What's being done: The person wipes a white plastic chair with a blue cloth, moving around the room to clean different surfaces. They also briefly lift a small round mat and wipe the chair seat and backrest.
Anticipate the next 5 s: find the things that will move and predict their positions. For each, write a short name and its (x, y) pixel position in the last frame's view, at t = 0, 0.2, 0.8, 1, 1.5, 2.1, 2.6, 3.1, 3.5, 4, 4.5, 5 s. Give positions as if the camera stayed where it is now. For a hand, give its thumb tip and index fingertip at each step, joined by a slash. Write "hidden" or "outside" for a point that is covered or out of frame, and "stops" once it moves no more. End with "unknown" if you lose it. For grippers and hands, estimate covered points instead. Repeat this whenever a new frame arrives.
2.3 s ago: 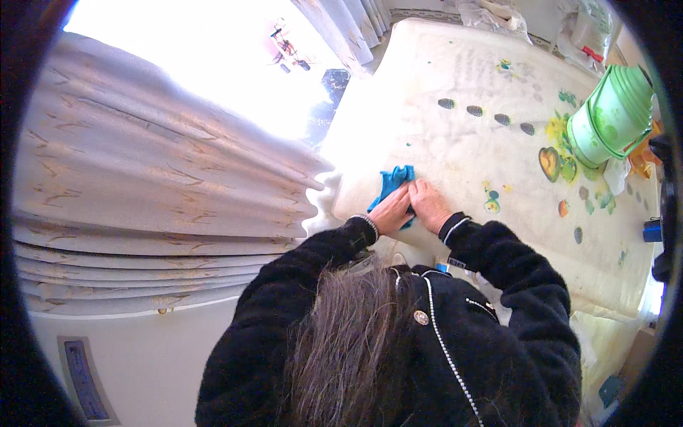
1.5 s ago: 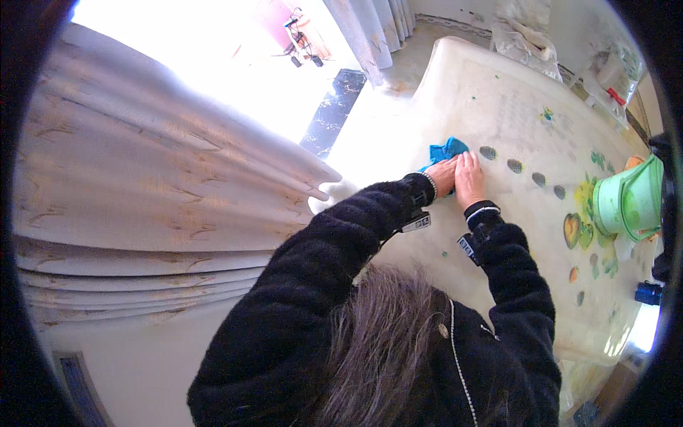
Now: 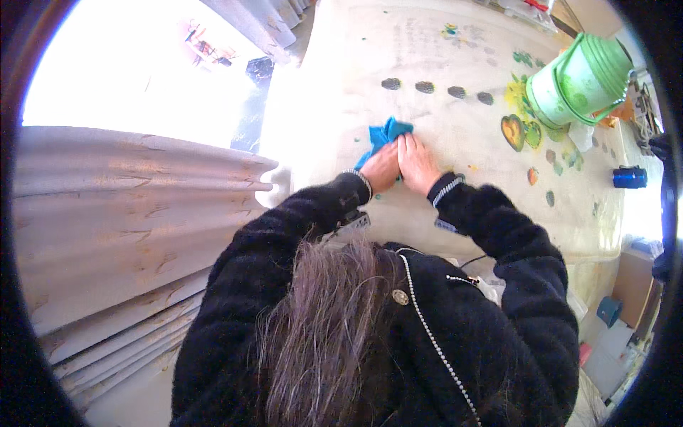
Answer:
blue cloth: (385, 137) (407, 161) (443, 102) (450, 79) (456, 29) (454, 9) (448, 27) (412, 90) (346, 163) (318, 173) (299, 127) (293, 131)
left hand: (394, 172)/(404, 150) (408, 196)/(429, 178) (444, 133)/(458, 123) (453, 111)/(465, 101) (462, 51)/(472, 46) (462, 26)/(468, 24) (459, 51)/(466, 43) (422, 123)/(435, 108) (355, 198)/(372, 179) (329, 200)/(337, 185) (314, 151)/(321, 136) (315, 148)/(321, 133)
right hand: (405, 160)/(402, 143) (422, 189)/(424, 163) (457, 127)/(454, 99) (463, 103)/(461, 78) (468, 48)/(466, 32) (466, 21)/(463, 11) (462, 40)/(459, 30) (429, 108)/(428, 90) (358, 177)/(356, 162) (332, 188)/(320, 169) (317, 142)/(303, 121) (313, 145)/(296, 123)

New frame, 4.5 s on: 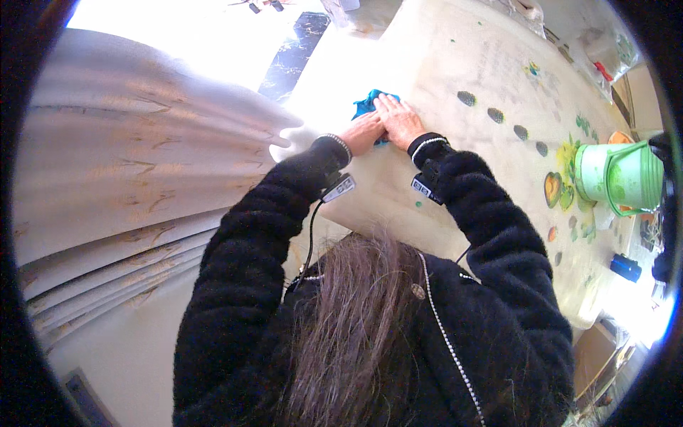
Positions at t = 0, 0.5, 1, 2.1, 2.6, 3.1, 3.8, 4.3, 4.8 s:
blue cloth: (370, 106) (360, 106) (351, 185) (298, 173) (319, 80) outside outside outside (195, 9)
beige tree-patterned curtain panel: (341, 11) (341, 11) (341, 11) (341, 11) (341, 11) (341, 11) (341, 11) outside outside
left hand: (379, 137)/(392, 124) (377, 133)/(388, 120) (365, 216)/(376, 197) (220, 161)/(230, 154) (221, 109)/(231, 103) outside outside outside (193, 6)/(194, 8)
right hand: (384, 127)/(377, 100) (377, 129)/(367, 99) (373, 207)/(364, 180) (301, 183)/(314, 157) (320, 87)/(338, 70) outside outside outside outside

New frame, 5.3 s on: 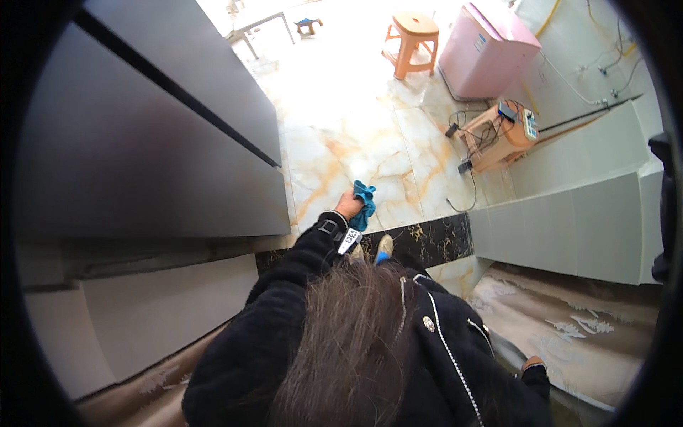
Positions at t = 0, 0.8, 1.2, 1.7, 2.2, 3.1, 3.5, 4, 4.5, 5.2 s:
blue cloth: (363, 203) (387, 140) (364, 146) (391, 157) (346, 122) (325, 106) (321, 83) (316, 71) (310, 40) (324, 16)
beige tree-patterned curtain panel: (566, 326) (510, 326) (496, 299) (499, 326) (511, 327) (540, 284) (497, 174) stops
left hand: (368, 193)/(368, 194) (386, 138)/(389, 139) (360, 148)/(360, 148) (387, 157)/(389, 156) (346, 122)/(344, 121) (324, 108)/(325, 108) (324, 83)/(322, 84) (316, 69)/(314, 70) (311, 40)/(311, 42) (324, 15)/(322, 17)
right hand: (524, 367)/(527, 366) (466, 347)/(469, 351) (389, 232)/(391, 236) (383, 245)/(382, 248) (377, 254)/(376, 258) (398, 231)/(397, 236) (445, 167)/(441, 173) (431, 121)/(430, 128) (394, 72)/(396, 80) (424, 31)/(423, 36)

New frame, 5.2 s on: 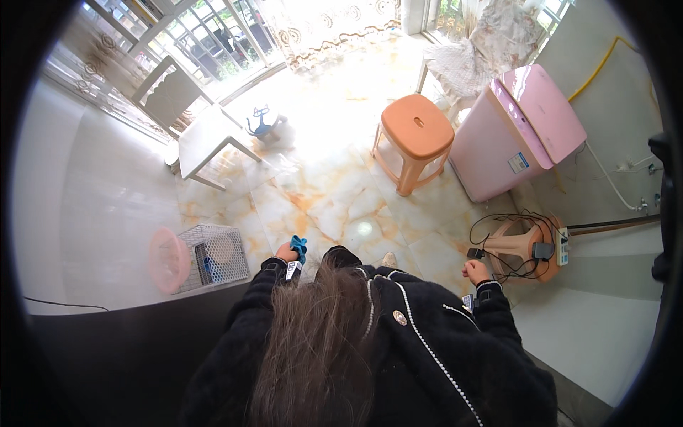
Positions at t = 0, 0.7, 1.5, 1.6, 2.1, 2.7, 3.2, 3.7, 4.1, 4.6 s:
blue cloth: (299, 248) (272, 171) (286, 143) (284, 140) (278, 135) (292, 106) (334, 74) (330, 70) (292, 82) (250, 94)
left hand: (299, 250)/(296, 245) (274, 173)/(273, 174) (287, 145)/(287, 144) (284, 143)/(284, 143) (277, 136)/(279, 136) (296, 105)/(294, 106) (336, 74)/(333, 75) (328, 70)/(327, 73) (293, 80)/(292, 82) (250, 93)/(250, 94)
right hand: (464, 263)/(461, 269) (401, 251)/(401, 256) (389, 243)/(389, 247) (391, 233)/(388, 239) (373, 215)/(371, 223) (416, 179)/(412, 186) (425, 149)/(423, 155) (371, 142)/(368, 149) (365, 84)/(366, 88) (301, 105)/(304, 110)

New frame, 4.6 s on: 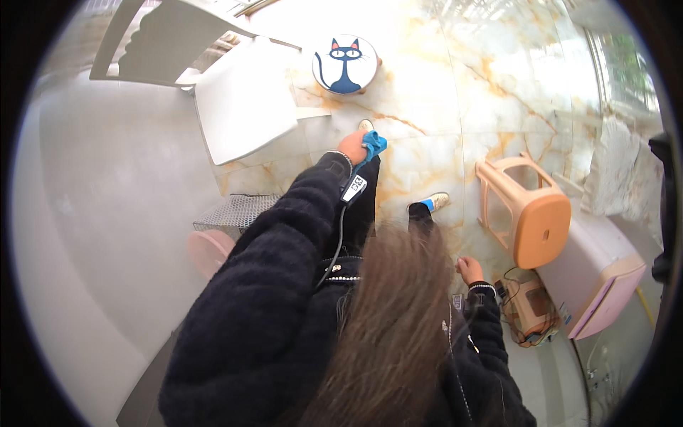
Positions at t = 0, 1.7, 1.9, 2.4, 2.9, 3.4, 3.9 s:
blue cloth: (372, 145) (265, 85) (266, 78) (260, 75) outside (381, 53) (365, 19)
small round cat-print stool: (345, 65) (345, 61) (355, 75) (369, 88) (384, 101) stops
left hand: (372, 144)/(370, 137) (276, 89)/(264, 79) (276, 82)/(264, 72) (269, 80)/(260, 72) outside (396, 36)/(394, 61) (371, 10)/(359, 16)
right hand: (459, 258)/(458, 260) (338, 39)/(332, 31) (355, 47)/(342, 40) (378, 49)/(374, 48) outside unknown

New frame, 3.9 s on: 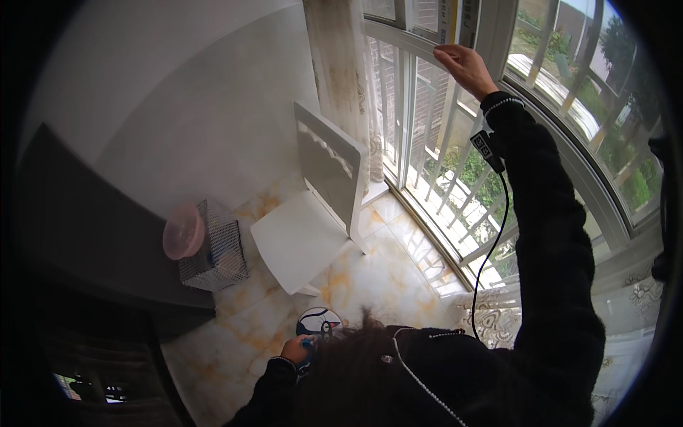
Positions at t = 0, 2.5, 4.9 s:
blue cloth: (307, 346) (387, 318) (368, 348)
left hand: (313, 348)/(312, 340) (387, 318)/(387, 313) (371, 347)/(367, 340)

